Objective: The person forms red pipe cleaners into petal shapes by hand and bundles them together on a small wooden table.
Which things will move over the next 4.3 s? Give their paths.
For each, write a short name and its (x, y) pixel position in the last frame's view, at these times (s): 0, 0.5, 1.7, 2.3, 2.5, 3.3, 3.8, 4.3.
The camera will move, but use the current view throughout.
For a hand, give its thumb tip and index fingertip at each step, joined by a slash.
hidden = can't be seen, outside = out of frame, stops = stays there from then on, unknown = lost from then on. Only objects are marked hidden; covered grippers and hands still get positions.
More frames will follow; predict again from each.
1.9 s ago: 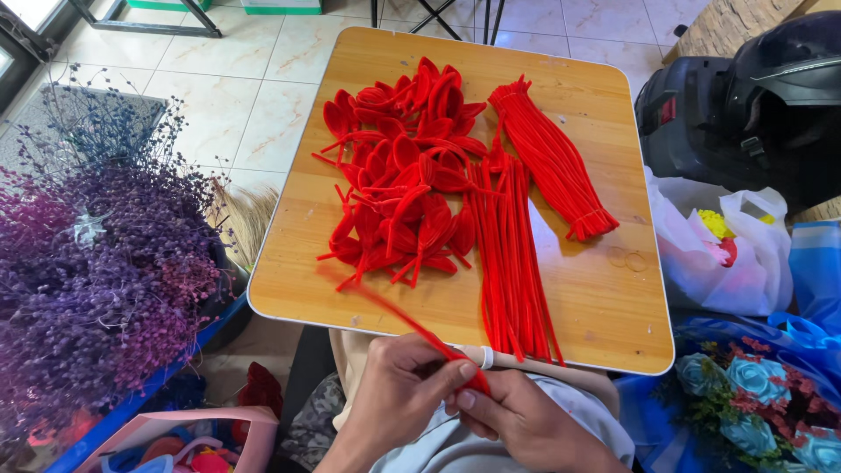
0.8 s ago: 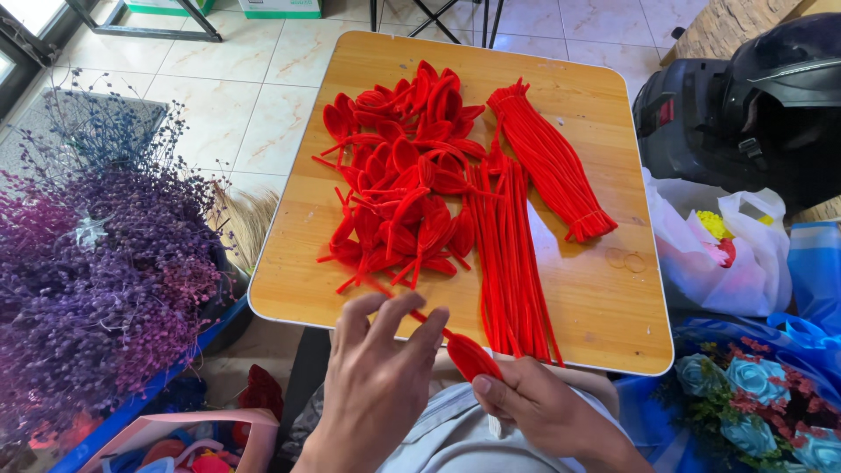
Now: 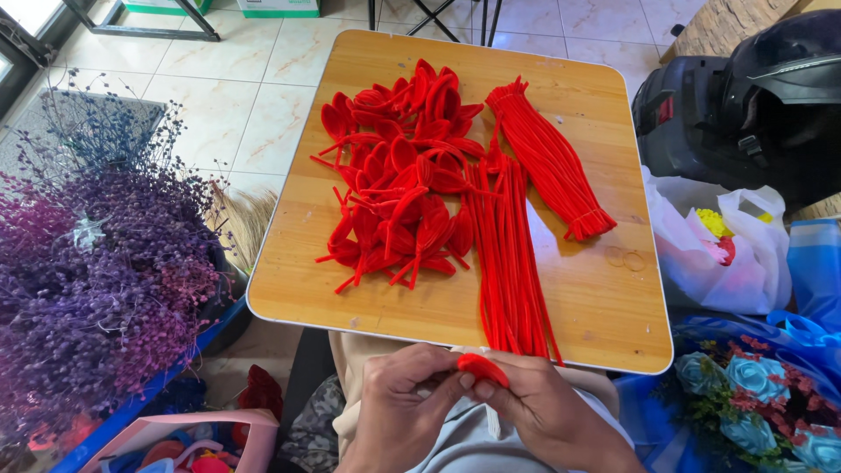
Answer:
red pipe cleaner petal: (481, 369) (465, 374) (479, 393) (453, 387) (449, 388) (442, 389) (437, 384) (432, 379)
left hand: (477, 372)/(471, 366) (458, 358)/(465, 374) (465, 397)/(452, 414) (463, 387)/(454, 407) (465, 390)/(460, 406) (464, 383)/(465, 405) (447, 381)/(449, 393) (443, 374)/(440, 390)
right hand: (474, 386)/(474, 395) (477, 383)/(495, 411) (471, 409)/(464, 404) (465, 393)/(464, 378) (469, 393)/(467, 385) (461, 385)/(466, 377) (505, 386)/(500, 355) (512, 391)/(506, 377)

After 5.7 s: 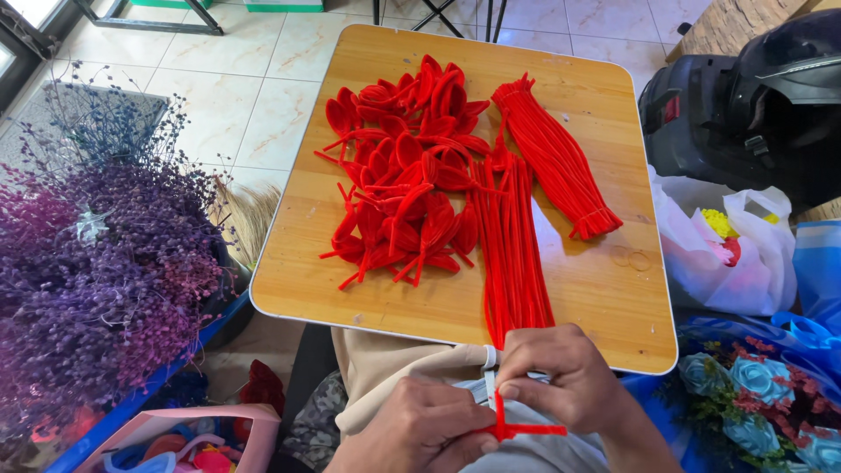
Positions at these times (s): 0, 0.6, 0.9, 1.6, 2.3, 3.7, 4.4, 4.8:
red pipe cleaner petal: (486, 430) (476, 375) (478, 433) (442, 390) (441, 387) (438, 382) (458, 366) (456, 367)
left hand: (499, 438)/(487, 433) (458, 380)/(468, 376) (482, 441)/(483, 431) (464, 385)/(478, 366) (464, 383)/(472, 390) (461, 380)/(455, 366) (462, 361)/(470, 337) (469, 359)/(461, 377)
right hand: (501, 391)/(500, 391) (481, 382)/(488, 385) (485, 413)/(489, 417) (513, 379)/(499, 338) (504, 378)/(487, 352) (474, 376)/(477, 389) (464, 375)/(452, 401) (449, 387)/(451, 403)

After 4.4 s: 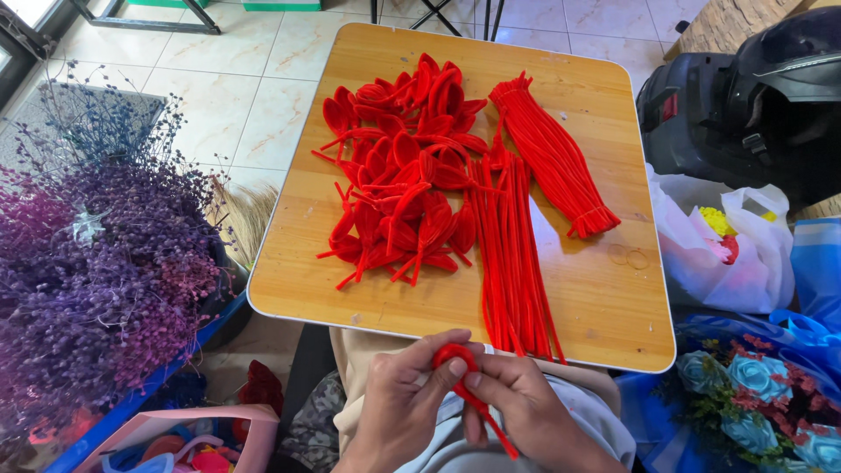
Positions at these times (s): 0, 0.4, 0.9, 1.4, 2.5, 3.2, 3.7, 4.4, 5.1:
red pipe cleaner petal: (456, 365) (454, 366) (463, 361) (462, 352) (484, 416) (493, 363) (487, 366) (499, 370) (409, 228)
left hand: (459, 360)/(467, 336) (466, 358)/(459, 376) (470, 346)/(471, 360) (468, 345)/(471, 340) (498, 385)/(476, 433) (481, 378)/(454, 418) (480, 381)/(466, 428) (493, 391)/(472, 432) (441, 262)/(419, 237)
right hand: (461, 374)/(450, 400) (447, 386)/(449, 402) (466, 373)/(462, 398) (469, 370)/(457, 394) (502, 394)/(480, 375) (468, 373)/(465, 360) (493, 345)/(508, 367) (507, 334)/(529, 379) (467, 300)/(475, 275)

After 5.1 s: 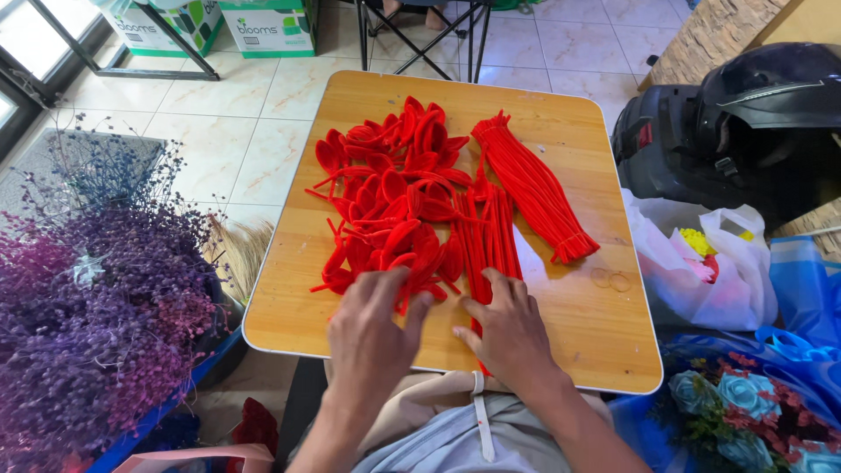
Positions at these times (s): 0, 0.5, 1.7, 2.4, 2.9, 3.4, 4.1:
red pipe cleaner: hidden (511, 279) (421, 391) (471, 432) (464, 430) (442, 396) (429, 393)
left hand: (429, 296)/(408, 272) (470, 340)/(464, 322) (371, 335)/(388, 335) (465, 392)/(471, 393) (462, 392)/(470, 395) (424, 375)/(434, 372) (415, 370)/(425, 378)
right hand: (458, 332)/(465, 307) (513, 298)/(508, 282) (495, 456)/(476, 455) (478, 420)/(476, 391) (466, 433)/(458, 400) (483, 410)/(448, 442) (474, 426)/(459, 436)

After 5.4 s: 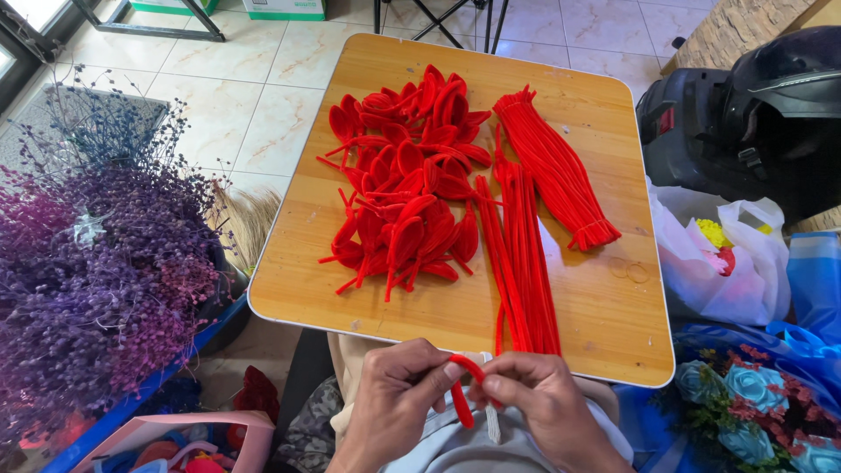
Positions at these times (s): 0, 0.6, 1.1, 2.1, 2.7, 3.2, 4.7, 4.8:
red pipe cleaner: (464, 381) (457, 381) (459, 378) (453, 374) (434, 355) (424, 386) (433, 384) (434, 385)
red pipe cleaner: hidden hidden hidden hidden (528, 294) (482, 366) (475, 380) (476, 380)
left hand: (459, 366)/(466, 377) (448, 349)/(455, 350) (456, 359)/(476, 359) (438, 340)/(439, 367) (423, 331)/(429, 337) (447, 333)/(461, 329) (481, 367)/(481, 377) (482, 368)/(478, 385)
right hand: (483, 382)/(472, 386) (462, 385)/(459, 396) (459, 396)/(455, 419) (459, 391)/(463, 413) (524, 298)/(523, 289) (493, 416)/(485, 423) (479, 399)/(480, 371) (478, 399)/(478, 381)

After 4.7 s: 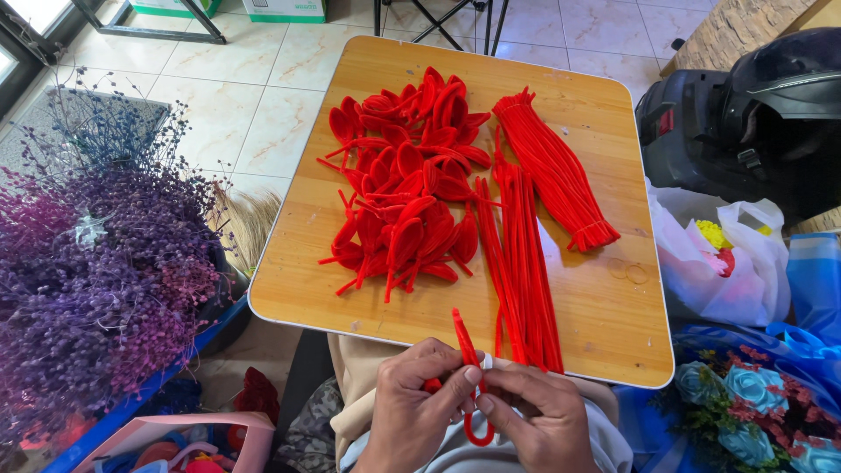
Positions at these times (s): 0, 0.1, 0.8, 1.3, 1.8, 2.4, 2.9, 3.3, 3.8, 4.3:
red pipe cleaner: (432, 385) (433, 386) (414, 386) (413, 386) (420, 380) (440, 396) (413, 376) (411, 372) (414, 369) (434, 375)
red pipe cleaner: (474, 381) (475, 381) (444, 358) (440, 355) (454, 359) (485, 377) (467, 384) (463, 376) (464, 373) (476, 366)
left hand: (480, 367)/(480, 377) (481, 369)/(477, 385) (443, 345)/(449, 351) (437, 343)/(446, 352) (470, 367)/(461, 383) (484, 396)/(484, 409) (458, 359)/(461, 369) (453, 350)/(454, 355) (455, 351)/(463, 357) (420, 337)/(460, 309)
right hand: (478, 400)/(479, 372) (477, 400)/(478, 381) (480, 392)/(455, 415) (479, 400)/(470, 406) (475, 387)/(457, 375) (496, 355)/(498, 370) (474, 384)/(469, 392) (464, 379)/(450, 386) (463, 388)/(461, 415) (478, 375)/(458, 363)

